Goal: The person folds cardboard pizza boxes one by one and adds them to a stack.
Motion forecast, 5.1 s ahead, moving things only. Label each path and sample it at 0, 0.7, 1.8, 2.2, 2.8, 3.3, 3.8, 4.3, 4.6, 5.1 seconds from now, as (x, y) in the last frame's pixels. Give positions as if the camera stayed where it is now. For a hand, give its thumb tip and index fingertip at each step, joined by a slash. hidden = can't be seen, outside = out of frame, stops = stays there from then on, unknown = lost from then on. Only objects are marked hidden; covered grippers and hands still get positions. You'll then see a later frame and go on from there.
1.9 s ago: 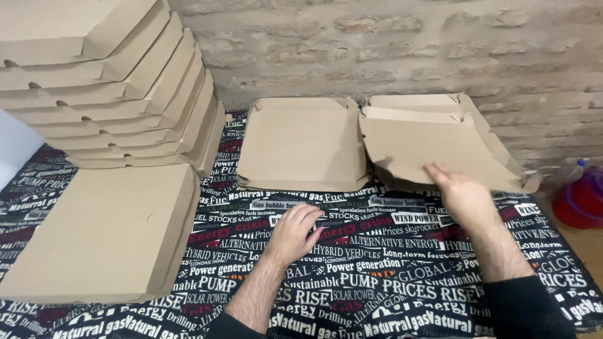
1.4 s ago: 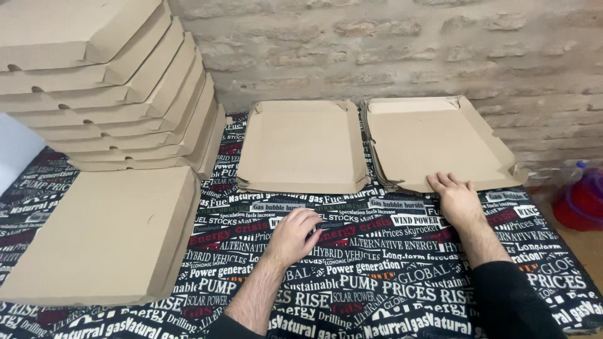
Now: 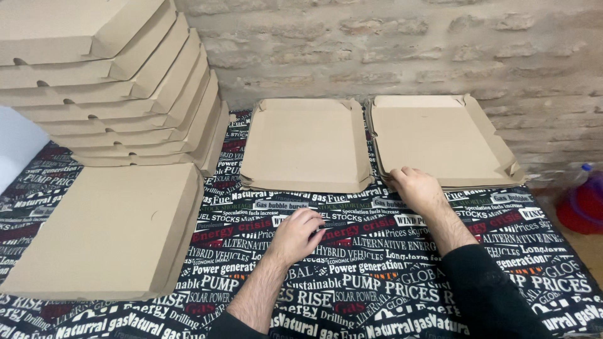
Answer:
flattened cardboard pizza box lid: (436, 141) (437, 141) (438, 143) (396, 119) stops
cardboard pizza box lid with thumb notch: (106, 229) (106, 229) (106, 229) (106, 229) (106, 229) (107, 233) (87, 255) (269, 199) (305, 195) (293, 190)
left hand: (322, 231)/(323, 224) (321, 231)/(323, 228) (322, 231)/(323, 228) (325, 229)/(325, 227) (85, 294)/(71, 301) (93, 277)/(92, 285) (74, 310)/(58, 313) (279, 275)/(244, 251) (231, 227)/(220, 229) (236, 228)/(229, 222)
right hand: (392, 181)/(395, 178) (386, 179)/(388, 179) (389, 175)/(389, 175) (354, 193)/(357, 194) (359, 233)/(361, 229) (360, 228)/(362, 226) (358, 229)/(359, 227) (345, 230)/(342, 206) (365, 206)/(360, 201) (355, 200)/(366, 183)

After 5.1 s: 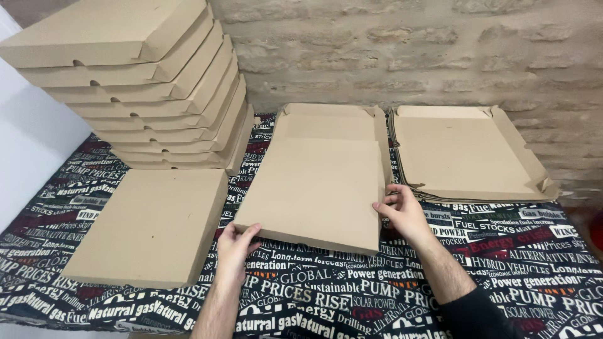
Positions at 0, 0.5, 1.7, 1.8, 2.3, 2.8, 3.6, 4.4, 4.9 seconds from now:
cardboard pizza box lid with thumb notch: (316, 191) (316, 180) (490, 177) stops
cardboard pizza box base tray: hidden (321, 253) (314, 198) (316, 196) (348, 183) (350, 182) (325, 185) (328, 183) (309, 189)
left hand: (258, 225)/(251, 220) (263, 221)/(243, 211) (338, 268)/(347, 265) (336, 263)/(340, 264) (309, 240)/(311, 231) (315, 246)/(309, 242) (248, 215)/(221, 202) (316, 248)/(314, 241) (260, 217)/(249, 224)
right hand: (376, 205)/(387, 189) (381, 194)/(394, 182) (449, 201)/(440, 178) (428, 204)/(421, 178) (333, 235)/(329, 234) (339, 232)/(333, 229) (368, 213)/(368, 206) (339, 232)/(335, 230) (391, 209)/(392, 182)

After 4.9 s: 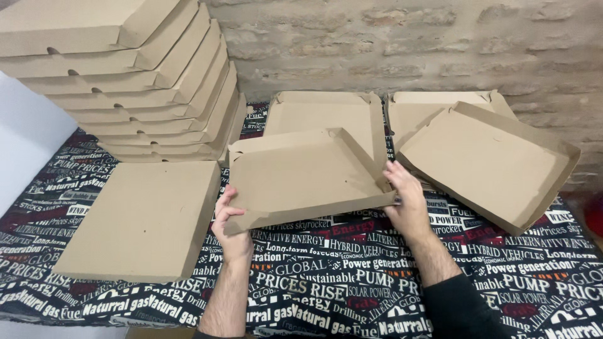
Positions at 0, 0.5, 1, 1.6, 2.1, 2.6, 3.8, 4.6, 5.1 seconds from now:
cardboard pizza box base tray: (303, 179) (327, 165) (332, 175) (334, 175) (318, 184) (344, 172) (345, 171) (331, 175) (330, 175)
left hand: (254, 209)/(243, 216) (266, 213)/(252, 198) (317, 249)/(317, 243) (314, 242)/(316, 234) (256, 209)/(245, 217) (283, 221)/(274, 201) (321, 244)/(315, 241) (262, 214)/(252, 217) (271, 222)/(266, 220)
right hand: (387, 198)/(388, 170) (339, 226)/(332, 222) (330, 228)/(329, 231) (338, 225)/(344, 224) (385, 190)/(398, 171) (344, 220)/(334, 215) (334, 223)/(331, 224) (397, 186)/(407, 186) (426, 175)/(408, 174)

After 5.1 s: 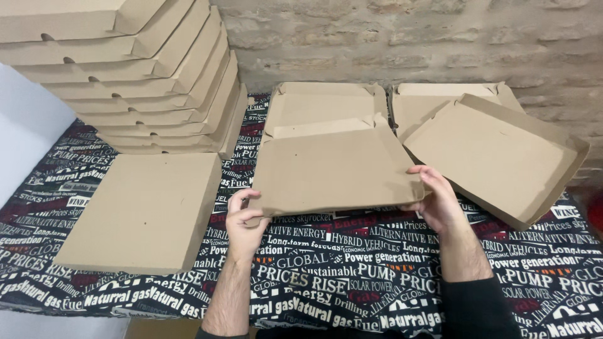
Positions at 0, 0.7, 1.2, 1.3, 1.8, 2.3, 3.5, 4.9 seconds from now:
cardboard pizza box lid with thumb notch: (496, 158) (496, 158) (496, 158) (496, 158) (496, 158) (496, 158) (496, 158) (376, 157)
cardboard pizza box base tray: (333, 168) (333, 166) (332, 157) (329, 155) (328, 155) (322, 154) (330, 123) (311, 109)
left hand: (273, 215)/(268, 213) (252, 200)/(253, 189) (277, 213)/(269, 198) (277, 212)/(269, 198) (270, 206)/(263, 198) (267, 185)/(253, 168) (297, 172)/(295, 160) (323, 213)/(322, 194)
right hand: (431, 169)/(412, 168) (401, 192)/(404, 176) (401, 199)/(412, 177) (403, 195)/(417, 167) (397, 194)/(400, 180) (389, 185)/(397, 172) (365, 177)/(363, 165) (373, 207)/(370, 201)

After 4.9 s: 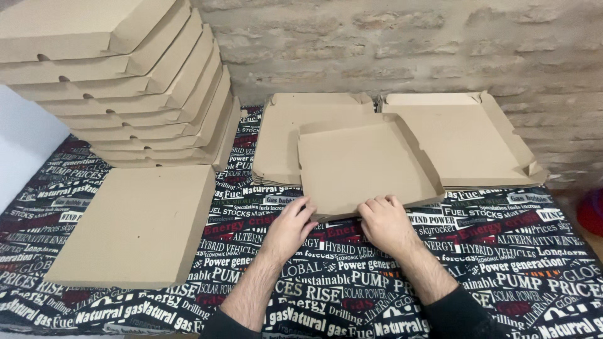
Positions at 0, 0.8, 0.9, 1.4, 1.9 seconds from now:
cardboard pizza box lid with thumb notch: (366, 167) (368, 169) (366, 170) (341, 178) (361, 170)
left hand: (316, 223)/(315, 204) (317, 232)/(316, 224) (312, 227)/(316, 213) (270, 206)/(261, 200) (331, 239)/(326, 211)
right hand: (365, 215)/(362, 210) (343, 225)/(334, 220) (348, 219)/(339, 213) (398, 193)/(413, 181) (349, 221)/(340, 216)

